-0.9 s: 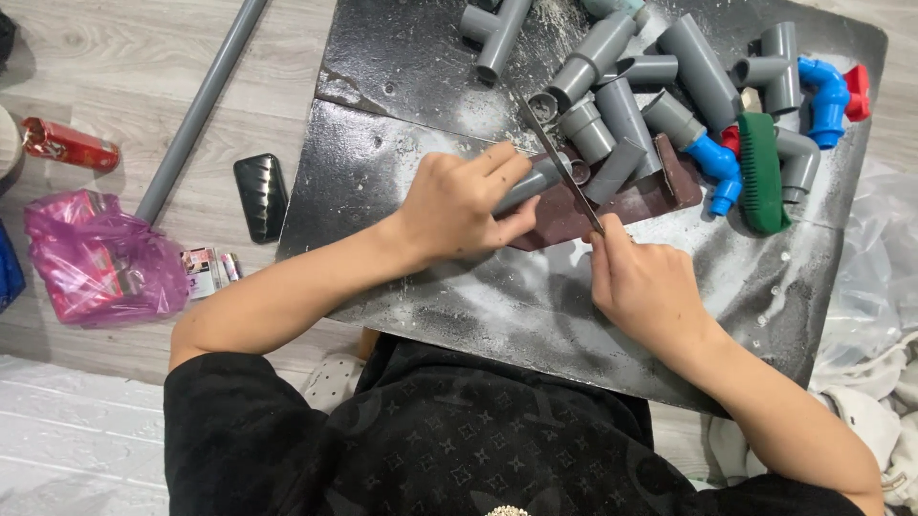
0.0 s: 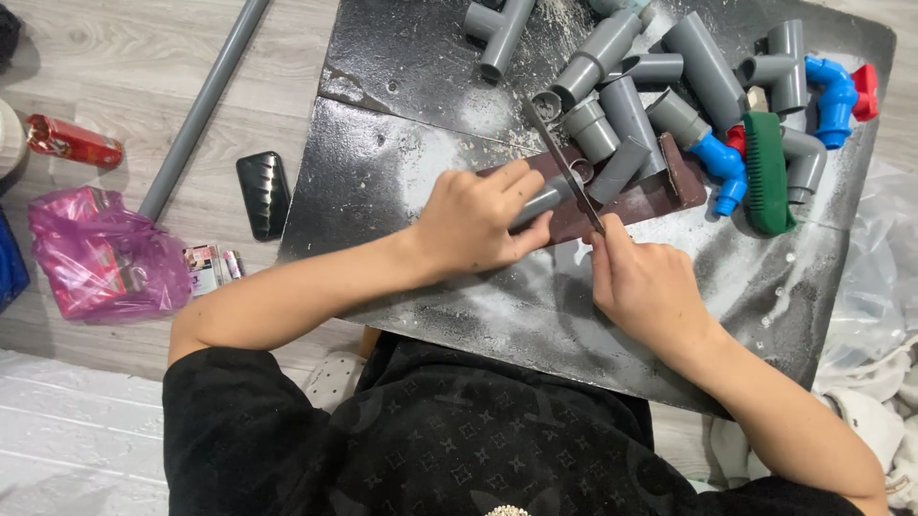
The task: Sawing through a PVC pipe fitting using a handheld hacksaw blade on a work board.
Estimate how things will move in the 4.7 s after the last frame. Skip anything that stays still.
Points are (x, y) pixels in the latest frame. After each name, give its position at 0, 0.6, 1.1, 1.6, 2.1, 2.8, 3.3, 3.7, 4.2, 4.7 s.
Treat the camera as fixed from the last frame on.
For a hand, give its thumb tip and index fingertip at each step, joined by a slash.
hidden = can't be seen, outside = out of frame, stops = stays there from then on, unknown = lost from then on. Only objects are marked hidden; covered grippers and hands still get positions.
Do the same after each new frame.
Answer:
short grey PVC pipe fitting: (539, 201) (542, 200) (535, 185) (532, 178) (533, 178) (533, 170) (534, 178) (545, 191) (537, 182) (533, 179)
left hand: (548, 201)/(530, 186) (549, 202)/(533, 183) (546, 191)/(528, 170) (545, 182)/(526, 161) (544, 185)/(527, 164) (546, 182)/(527, 159) (545, 185)/(526, 166) (550, 197)/(533, 175) (549, 190)/(531, 167) (536, 186)/(554, 127)
right hand: (605, 235)/(605, 243) (604, 233)/(607, 241) (604, 234)/(605, 242) (608, 229)/(611, 239) (607, 231)/(611, 240) (608, 232)/(612, 242) (607, 228)/(612, 240) (608, 229)/(613, 242) (606, 228)/(615, 235) (583, 243)/(605, 218)

